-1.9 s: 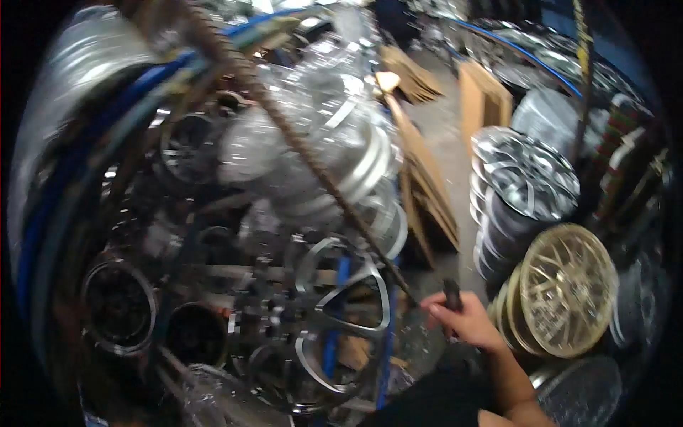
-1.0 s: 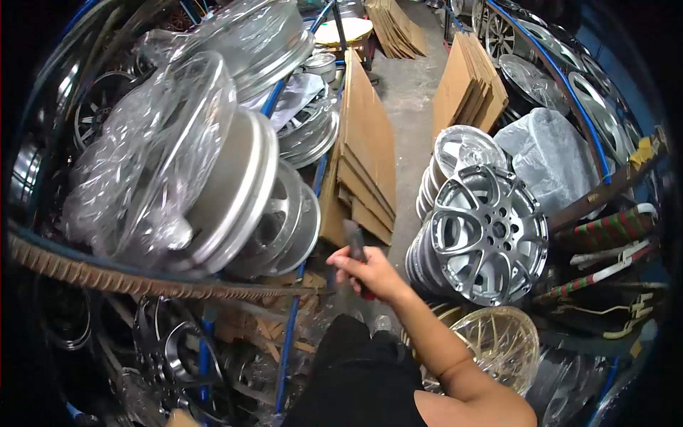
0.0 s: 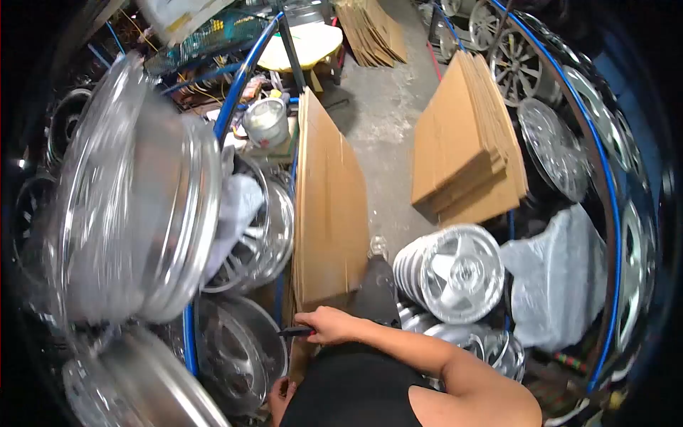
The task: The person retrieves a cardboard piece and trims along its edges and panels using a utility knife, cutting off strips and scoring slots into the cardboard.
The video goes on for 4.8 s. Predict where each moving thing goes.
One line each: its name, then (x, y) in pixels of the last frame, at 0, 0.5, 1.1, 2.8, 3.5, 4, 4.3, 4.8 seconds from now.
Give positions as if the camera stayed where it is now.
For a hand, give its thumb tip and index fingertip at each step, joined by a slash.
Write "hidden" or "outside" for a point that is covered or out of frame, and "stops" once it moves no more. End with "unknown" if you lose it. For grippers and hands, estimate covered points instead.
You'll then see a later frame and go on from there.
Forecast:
utility knife: (299, 331) (351, 180) (421, 123) (431, 61) (426, 34) (404, 8) (396, 9) (399, 14)
narrow cardboard strip: (298, 363) (344, 204) (340, 153) (364, 29) (351, 8) (358, 13) (344, 4) (342, 6)
left hand: (291, 381)/(286, 377) (345, 187)/(345, 191) (339, 127)/(338, 131) (365, 26)/(362, 32) (353, 8)/(352, 10) (344, 8)/(339, 10) (347, 3)/(342, 5) (345, 4)/(342, 5)
right hand: (307, 340)/(301, 327) (354, 187)/(348, 182) (423, 127)/(424, 124) (429, 63)/(429, 63) (422, 34)/(423, 35) (403, 8)/(403, 10) (396, 9)/(397, 11) (400, 14)/(400, 16)

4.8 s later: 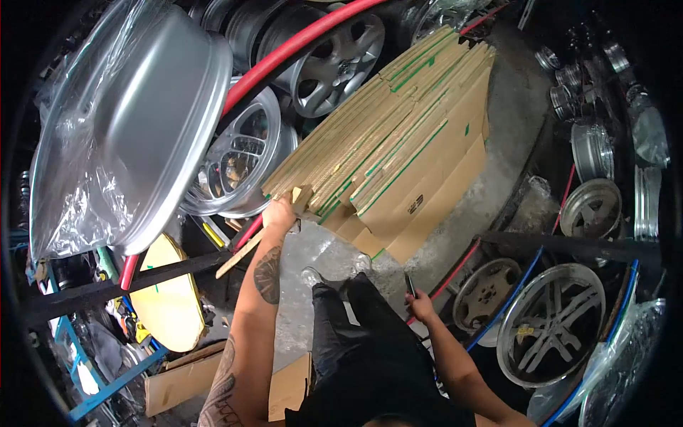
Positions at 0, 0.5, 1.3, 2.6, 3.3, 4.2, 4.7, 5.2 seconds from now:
utility knife: (411, 286) (414, 296) (302, 197) (321, 182) (274, 201) hidden outside outside
narrow cardboard strip: (256, 240) (257, 250) (287, 242) (263, 262) (247, 313) outside hidden outside
flattened cardboard box with green tape: (374, 133) (389, 139) (379, 129) (387, 139) (356, 167) (178, 406) outside outside
left hand: (290, 208)/(288, 199) (300, 228)/(301, 220) (279, 208)/(272, 202) (292, 229)/(291, 220) (260, 273)/(242, 268) outside unknown
right hand: (404, 295)/(404, 294) (410, 303)/(409, 302) (311, 201)/(300, 184) (319, 194)/(326, 174) (274, 223)/(272, 202) unknown

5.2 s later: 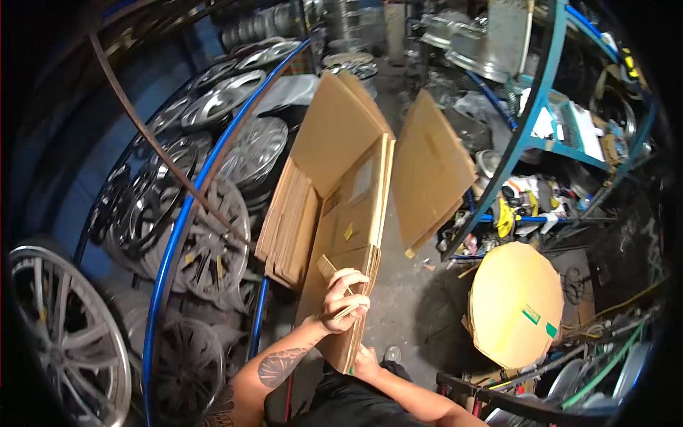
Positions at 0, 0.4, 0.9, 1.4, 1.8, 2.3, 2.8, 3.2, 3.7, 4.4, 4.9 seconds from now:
utility knife: (371, 353) (345, 331) (366, 268) (345, 270) (268, 310) (227, 384) (252, 291) (263, 263) (274, 239) (371, 278) (345, 291)
narrow cardboard strip: (335, 282) (340, 301) (299, 349) (260, 390) (234, 416) outside outside outside (244, 419) (301, 332) (302, 314)
flattened cardboard box with green tape: (350, 230) (348, 232) (311, 285) (336, 329) (285, 345) (263, 372) (273, 351) (283, 330) (290, 300) stops
left hand: (366, 308)/(366, 301) (341, 315)/(334, 290) (278, 390)/(273, 372) (281, 401)/(274, 391) (241, 410)/(232, 397) outside/(211, 423) (226, 412)/(203, 402) (233, 408)/(218, 398) (244, 381)/(224, 371) (299, 324)/(293, 328) (290, 314)/(286, 309)
right hand: (343, 360)/(341, 346) (351, 325)/(332, 320) (374, 272)/(358, 244) (351, 276)/(348, 266) (275, 303)/(260, 301) (232, 377)/(223, 375) (268, 298)/(255, 282) (272, 267)/(270, 255) (281, 239)/(265, 232) (370, 278)/(371, 281) (341, 292)/(339, 287)

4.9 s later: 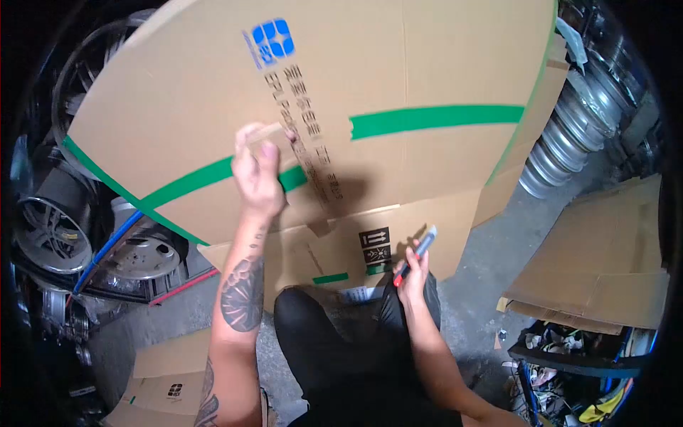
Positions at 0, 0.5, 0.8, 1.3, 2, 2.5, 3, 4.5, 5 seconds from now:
utility knife: (417, 253) (427, 250) (413, 247) (402, 216) (403, 209) (344, 154) (416, 154) outside (398, 141)
narrow cardboard strip: (299, 181) (247, 129) (198, 131) (173, 149) (280, 90) (271, 80) (314, 61) (361, 283) (361, 283)
flattened cardboard box with green tape: (326, 155) (326, 155) (326, 155) (326, 155) (326, 155) (326, 155) (326, 155) (312, 140) (334, 123)
left hand: (272, 143)/(284, 134) (247, 25)/(238, 16) outside/(225, 3) outside outside outside (169, 31)/(162, 39) (77, 163)/(84, 152) unknown
right hand: (412, 247)/(417, 239) (419, 245)/(427, 232) (401, 242)/(410, 235) (388, 218)/(409, 203) (377, 213)/(388, 194) (317, 170)/(324, 159) (402, 127)/(409, 126) outside unknown

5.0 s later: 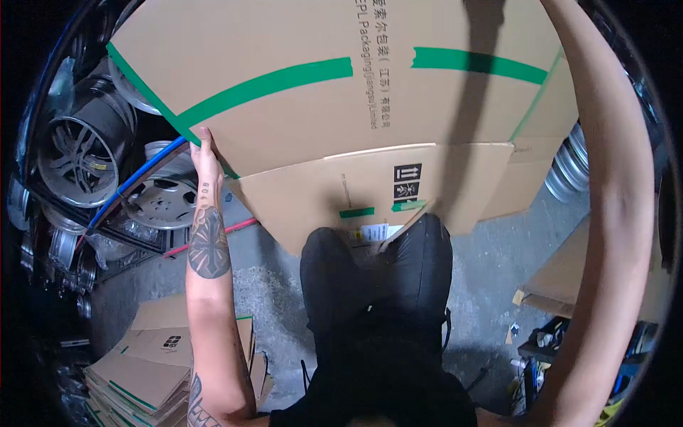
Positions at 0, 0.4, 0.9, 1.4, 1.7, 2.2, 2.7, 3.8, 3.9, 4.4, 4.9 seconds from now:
utility knife: (443, 83) (430, 155) (416, 206) (424, 132) (409, 7) outside outside (385, 198) (386, 163) outside outside
narrow cardboard strip: (403, 228) (403, 228) (388, 216) (333, 147) (225, 3) outside outside outside outside outside outside
flattened cardboard box with green tape: (397, 58) (407, 55) (419, 54) (435, 56) (422, 59) stops

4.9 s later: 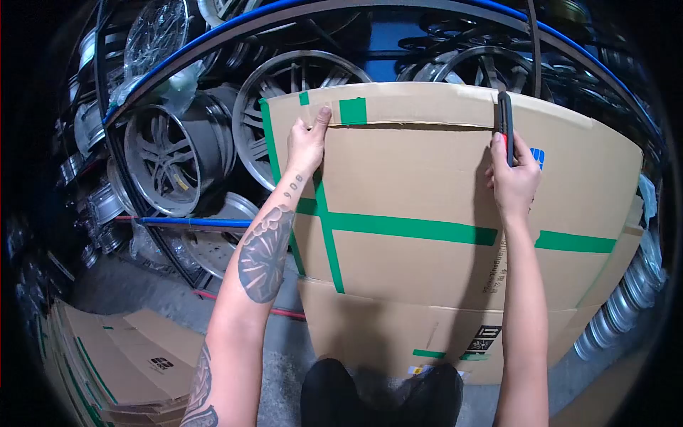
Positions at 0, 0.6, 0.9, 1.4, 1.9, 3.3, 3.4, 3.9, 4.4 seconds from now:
narrow cardboard strip: (401, 109) (402, 109) (403, 108) (406, 109) (402, 111) (423, 109) stops
left hand: (327, 108)/(322, 119) (335, 109)/(300, 122) (333, 108)/(302, 120) (339, 106)/(331, 98) (409, 119)/(358, 94) (468, 113)/(441, 80) stops
right hand: (496, 137)/(501, 129) (494, 138)/(495, 134) (494, 138)/(494, 136) (493, 137)/(493, 137) (493, 136)/(491, 138) (515, 146)/(529, 117) (516, 145)/(529, 116) (514, 144)/(522, 113) (510, 161)/(522, 127)

